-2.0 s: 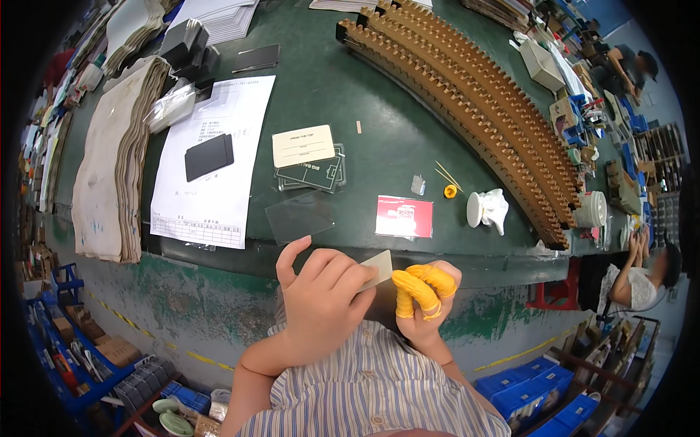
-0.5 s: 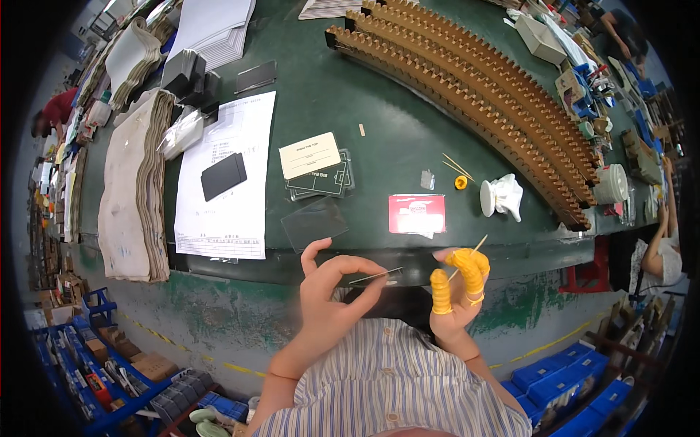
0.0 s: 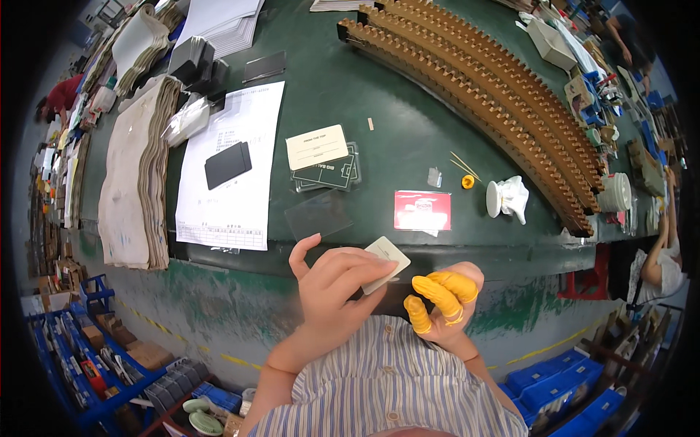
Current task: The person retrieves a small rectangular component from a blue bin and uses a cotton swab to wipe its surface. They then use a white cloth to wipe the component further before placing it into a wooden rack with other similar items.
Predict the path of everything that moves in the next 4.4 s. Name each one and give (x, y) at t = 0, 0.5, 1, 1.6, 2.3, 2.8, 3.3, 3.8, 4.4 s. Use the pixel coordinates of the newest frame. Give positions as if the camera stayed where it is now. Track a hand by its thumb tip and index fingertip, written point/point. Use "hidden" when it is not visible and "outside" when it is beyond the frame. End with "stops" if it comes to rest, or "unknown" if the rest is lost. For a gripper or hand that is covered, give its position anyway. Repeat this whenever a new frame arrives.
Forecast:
green and cream soccer-pitch card: (382, 264) (378, 268) (371, 278) (384, 285) (388, 283) (351, 240) (373, 261) (394, 288) (409, 241)
wooden toothpick: (476, 260) (479, 263) (483, 266) (463, 252) (457, 252) (486, 237) (461, 239) (479, 258) (521, 261)
left hand: (380, 280)/(390, 268) (377, 278)/(384, 272) (361, 280)/(328, 277) (372, 285)/(342, 275) (373, 269)/(340, 272) (331, 235)/(341, 227) (356, 259)/(356, 241) (396, 288)/(391, 277) (401, 243)/(399, 243)
right hand: (401, 301)/(415, 284) (405, 291)/(421, 270) (423, 285)/(466, 259) (395, 308)/(451, 247) (460, 319)/(453, 234) (424, 313)/(473, 226) (386, 284)/(451, 229) (397, 296)/(476, 242) (432, 282)/(525, 247)

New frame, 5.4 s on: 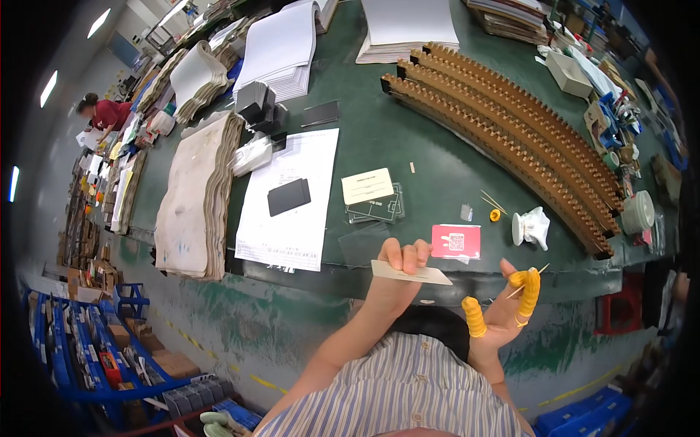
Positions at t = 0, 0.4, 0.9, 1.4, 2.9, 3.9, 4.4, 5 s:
green and cream soccer-pitch card: (411, 273) (409, 270) (408, 273) (394, 276) (453, 287) (434, 311) (423, 306) (506, 344)
wooden toothpick: (528, 281) (514, 292) (466, 295) (469, 291) (504, 266) (507, 287) (489, 276) (550, 361)
left hand: (399, 270)/(394, 268) (404, 272)/(393, 266) (399, 272)/(390, 273) (385, 272)/(376, 275) (443, 281)/(459, 240) (416, 308)/(413, 300) (423, 316)/(415, 283) (500, 343)/(519, 331)
right hand: (458, 303)/(531, 269) (447, 313)/(495, 285) (424, 320)/(444, 291) (429, 312)/(448, 286) (450, 300)/(485, 266) (444, 320)/(495, 283) (434, 311)/(482, 273) (498, 351)/(553, 351)

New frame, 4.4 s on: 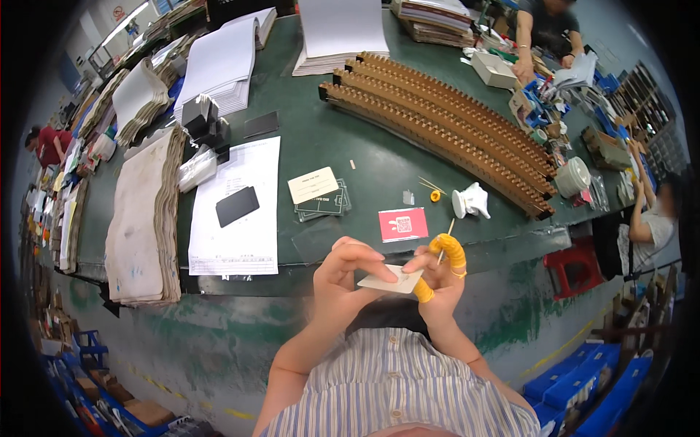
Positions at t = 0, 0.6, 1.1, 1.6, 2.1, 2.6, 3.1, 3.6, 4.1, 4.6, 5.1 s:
green and cream soccer-pitch card: (392, 280) (480, 295) (610, 274) (654, 246) (648, 222) (645, 197) (638, 189) (631, 185) (627, 186) (629, 185) (620, 182)
wooden toothpick: (446, 241) (525, 310) (604, 321) (642, 345) (653, 275) (641, 235) (636, 227) (635, 227) (632, 226) stops
left hand: (394, 288)/(381, 256) (473, 298)/(489, 277) (602, 277)/(617, 262) (654, 249)/(653, 233) (648, 224)/(647, 212) (644, 200)/(644, 189) (637, 191)/(638, 184) (630, 186)/(631, 183) (626, 188)/(626, 183) (629, 186)/(626, 182) (618, 176)/(617, 177)
right hand: (402, 284)/(439, 240) (472, 314)/(524, 300) (588, 314)/(605, 317) (635, 339)/(641, 343) (648, 275)/(652, 270) (641, 240)/(641, 233) (636, 231)/(636, 224) (635, 231)/(634, 225) (633, 231)/(631, 224) stops

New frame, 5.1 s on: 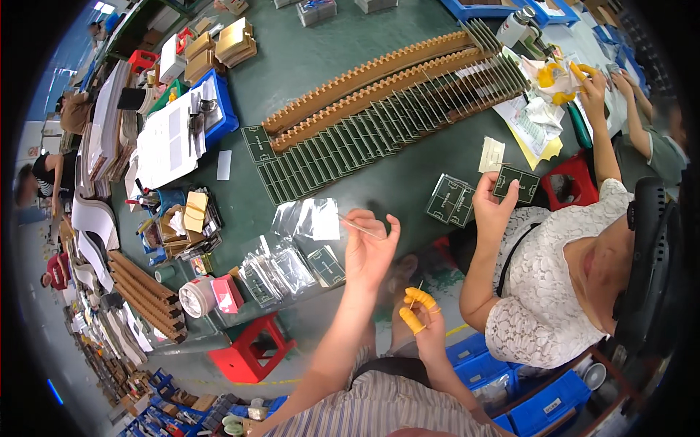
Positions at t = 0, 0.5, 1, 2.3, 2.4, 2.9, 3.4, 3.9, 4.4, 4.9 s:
green and cream soccer-pitch card: (359, 226) (365, 222) (369, 220) (340, 292) (321, 324) (255, 365) (197, 391) (179, 383) (159, 362) (157, 363)
wooden toothpick: (416, 296) (418, 294) (420, 296) (452, 303) (453, 304) (332, 344) (200, 363) (155, 318) (147, 331) (136, 341)
small white bottle wrapped in cloth: (160, 330) (160, 330) (160, 330) (160, 330) (160, 330) (160, 330) (160, 330) (161, 329) (154, 343) (144, 355)
left hand: (340, 220)/(347, 219) (354, 221)/(359, 220) (361, 225)/(365, 224) (336, 294)/(304, 256) (315, 327)/(281, 286) (248, 365)/(235, 349) (195, 391)/(191, 386) (177, 384)/(176, 381) (157, 361)/(156, 355) (157, 364)/(155, 358)
right hand: (402, 313)/(410, 293) (403, 313)/(412, 292) (404, 314)/(415, 292) (422, 323)/(444, 296) (418, 325)/(443, 296) (329, 359)/(325, 338) (209, 371)/(197, 362) (168, 331)/(156, 322) (150, 343)/(151, 330) (143, 356)/(141, 345)

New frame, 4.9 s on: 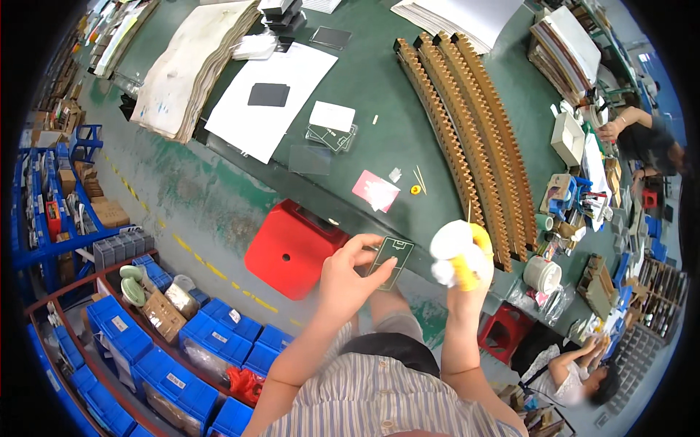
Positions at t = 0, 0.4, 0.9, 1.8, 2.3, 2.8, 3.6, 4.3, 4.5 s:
green and cream soccer-pitch card: (389, 262) (384, 263) (387, 264) (383, 264) (383, 263) (388, 264) (375, 262) (384, 256) (382, 251)
wooden toothpick: (469, 215) (446, 222) (472, 213) (445, 221) (455, 215) (489, 224) (429, 220) (477, 224) (478, 231)
small white bottle wrapped in cloth: (455, 251) (419, 257) (447, 245) (422, 256) (444, 247) (471, 256) (410, 261) (457, 251) (459, 259)
left hand: (388, 261)/(380, 243) (394, 263)/(389, 233) (389, 266)/(376, 240) (391, 265)/(385, 257) (386, 262)/(379, 256) (392, 258)/(381, 245) (394, 260)/(385, 246) (386, 249)/(373, 238) (382, 244)/(372, 230)
right hand: (459, 255)/(464, 232) (406, 259)/(432, 237) (426, 247)/(458, 225) (405, 263)/(433, 238) (430, 248)/(450, 227) (458, 255)/(480, 235) (399, 266)/(420, 241) (444, 253)/(464, 237) (446, 258)/(466, 242)

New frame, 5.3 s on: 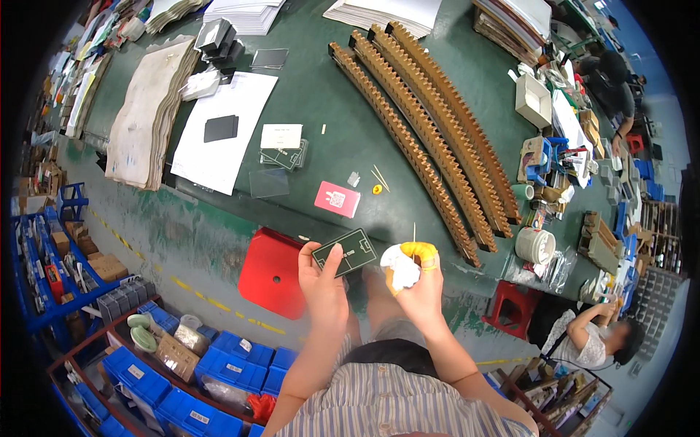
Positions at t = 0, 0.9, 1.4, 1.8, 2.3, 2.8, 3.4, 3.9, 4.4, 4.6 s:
green and cream soccer-pitch card: (343, 253) (483, 272) (548, 280) (562, 302) (549, 321) (532, 320) (496, 324) (468, 327) (425, 321) (417, 316)
wooden toothpick: (415, 236) hidden hidden hidden hidden (560, 283) (528, 274) (516, 281) (494, 307) (493, 308)
small white bottle wrapped in cloth: (400, 268) (506, 327) (545, 330) (544, 334) (550, 327) (560, 308) (534, 303) (523, 311) (498, 337) (495, 340)
left hand: (338, 249)/(320, 242) (486, 267)/(484, 257) (553, 276)/(549, 268) (564, 299)/(567, 287) (551, 325)/(557, 324) (518, 329)/(526, 333) (490, 341)/(497, 342) (463, 328)/(465, 329) (431, 314)/(416, 295) (423, 309)/(408, 291)
right hand: (391, 270)/(408, 249) (514, 323)/(514, 312) (548, 328)/(550, 323) (547, 332)/(550, 328) (554, 325)/(554, 322) (567, 307)/(565, 298) (547, 300)/(537, 284) (536, 309)/(530, 296) (511, 338)/(510, 327) (508, 341)/(509, 329)

